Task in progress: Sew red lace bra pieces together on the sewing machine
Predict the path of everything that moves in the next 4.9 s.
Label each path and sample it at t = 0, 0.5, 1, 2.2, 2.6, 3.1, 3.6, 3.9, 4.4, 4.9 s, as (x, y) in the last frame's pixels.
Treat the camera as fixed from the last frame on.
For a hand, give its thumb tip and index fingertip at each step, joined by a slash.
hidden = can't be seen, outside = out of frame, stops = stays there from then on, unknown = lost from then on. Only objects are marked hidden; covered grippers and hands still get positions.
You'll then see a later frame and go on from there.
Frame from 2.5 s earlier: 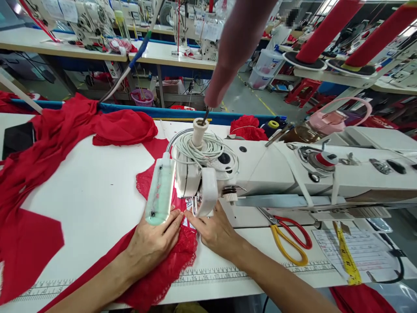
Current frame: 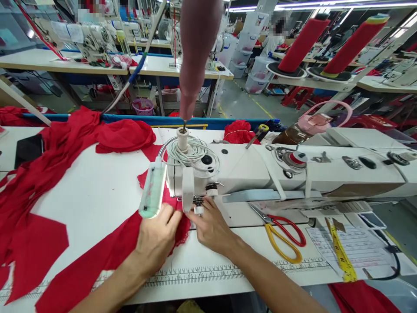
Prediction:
red lace bra: (171, 200) (173, 209) (136, 209) (136, 211) (138, 203) (134, 206) (134, 205) stops
left hand: (169, 213)/(177, 212) (167, 217)/(179, 216) (164, 216)/(180, 214) (166, 232)/(172, 220) (159, 233)/(158, 229) (168, 213)/(175, 216) (169, 220)/(173, 224) (167, 205)/(171, 206) (166, 218)/(171, 224) (171, 218)/(175, 218)
right hand: (199, 219)/(185, 216) (198, 222)/(182, 213) (199, 222)/(189, 223) (195, 223)/(179, 216) (193, 225)/(175, 220) (192, 226)/(176, 221) (194, 224)/(178, 217) (195, 224)/(178, 218) (192, 223)/(177, 216) (192, 223)/(177, 220)

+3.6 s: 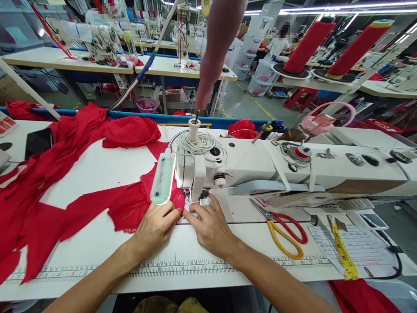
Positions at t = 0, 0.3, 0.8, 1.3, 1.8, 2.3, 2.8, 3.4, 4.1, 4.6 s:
left hand: (175, 212)/(178, 217) (173, 198)/(177, 199) (171, 210)/(176, 217) (176, 210)/(180, 211) (174, 209)/(174, 209) (174, 209)/(174, 210) (175, 211)/(180, 211) (173, 212)/(181, 213) (169, 215)/(183, 211) (166, 217)/(179, 214)
right hand: (199, 218)/(183, 210) (199, 218)/(183, 211) (197, 217)/(182, 209) (197, 216)/(183, 213) (199, 210)/(182, 199) (204, 210)/(182, 199) (205, 209)/(183, 199) (204, 211)/(187, 205) (200, 215)/(183, 209) (195, 213)/(182, 212)

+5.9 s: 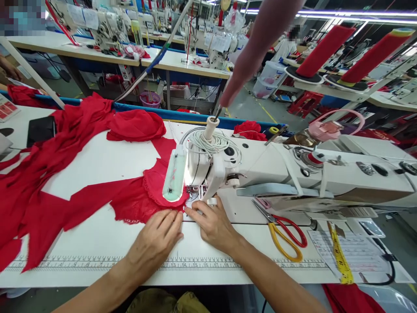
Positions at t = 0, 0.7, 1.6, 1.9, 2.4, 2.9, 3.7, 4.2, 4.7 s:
left hand: (178, 228)/(184, 215) (178, 218)/(180, 210) (172, 213)/(179, 209) (172, 215)/(182, 208) (165, 213)/(181, 209) (166, 215)/(182, 207) (175, 202)/(184, 203) (177, 195)/(176, 202) (175, 205)/(184, 203)
right hand: (203, 214)/(185, 208) (205, 212)/(187, 207) (205, 211)/(185, 206) (206, 213)/(185, 204) (198, 210)/(185, 206) (193, 212)/(185, 209) (199, 212)/(186, 209) stops

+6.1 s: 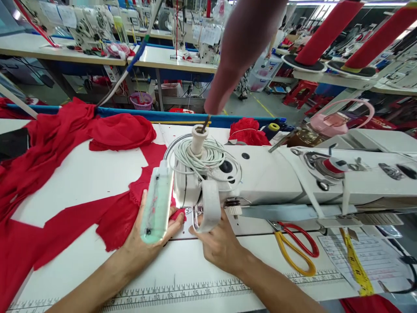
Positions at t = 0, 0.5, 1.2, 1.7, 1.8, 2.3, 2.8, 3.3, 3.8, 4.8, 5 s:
left hand: (166, 224)/(185, 217) (175, 219)/(180, 212) (175, 217)/(181, 220) (177, 216)/(179, 217) (176, 217)/(179, 217) (169, 221)/(180, 217) (169, 222)/(183, 215) (165, 228)/(183, 217) (164, 231)/(182, 221) unknown
right hand: (205, 229)/(192, 232) (203, 224)/(186, 217) (204, 228)/(187, 220) (205, 227)/(187, 221) (205, 227)/(187, 220) (205, 226)/(188, 220) (207, 228)/(192, 227) (204, 227)/(186, 219) (205, 228)/(184, 214) (208, 220)/(201, 215) (212, 215)/(203, 209)

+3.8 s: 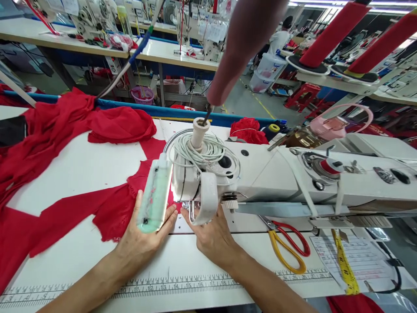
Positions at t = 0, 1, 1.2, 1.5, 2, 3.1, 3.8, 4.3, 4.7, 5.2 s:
red lace bra: (133, 191) (133, 184) (132, 184) (131, 183) (125, 181) (177, 238) (179, 235) stops
right hand: (200, 224)/(180, 209) (203, 216)/(197, 210) (208, 211)/(199, 204) (205, 209)/(199, 208) (186, 221)/(181, 225) (208, 238)/(197, 226) (185, 243)/(184, 236) (184, 245)/(184, 223) (182, 244)/(182, 221) (185, 260)/(187, 222)

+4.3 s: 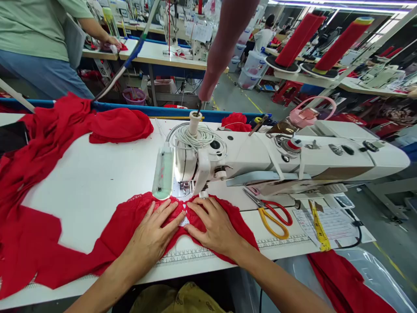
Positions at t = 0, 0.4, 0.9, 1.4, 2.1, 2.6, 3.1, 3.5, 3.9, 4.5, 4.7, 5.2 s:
left hand: (172, 226)/(186, 213) (171, 226)/(186, 214) (176, 233)/(185, 216) (172, 230)/(181, 215) (171, 230)/(170, 202) (170, 230)/(170, 201) (171, 235)/(171, 202) (171, 236)/(170, 202) (171, 237)/(173, 205) (168, 208)/(170, 198) (176, 208)/(174, 193) (180, 210)/(179, 216)
right hand: (188, 224)/(187, 206) (186, 223)/(184, 205) (190, 236)/(189, 205) (225, 208)/(218, 192) (187, 245)/(182, 205) (187, 245)/(182, 203) (187, 247)/(182, 204) (188, 247)/(183, 204) (187, 248)/(182, 207) (192, 209)/(183, 197) (191, 202)/(185, 194) (185, 213)/(183, 211)

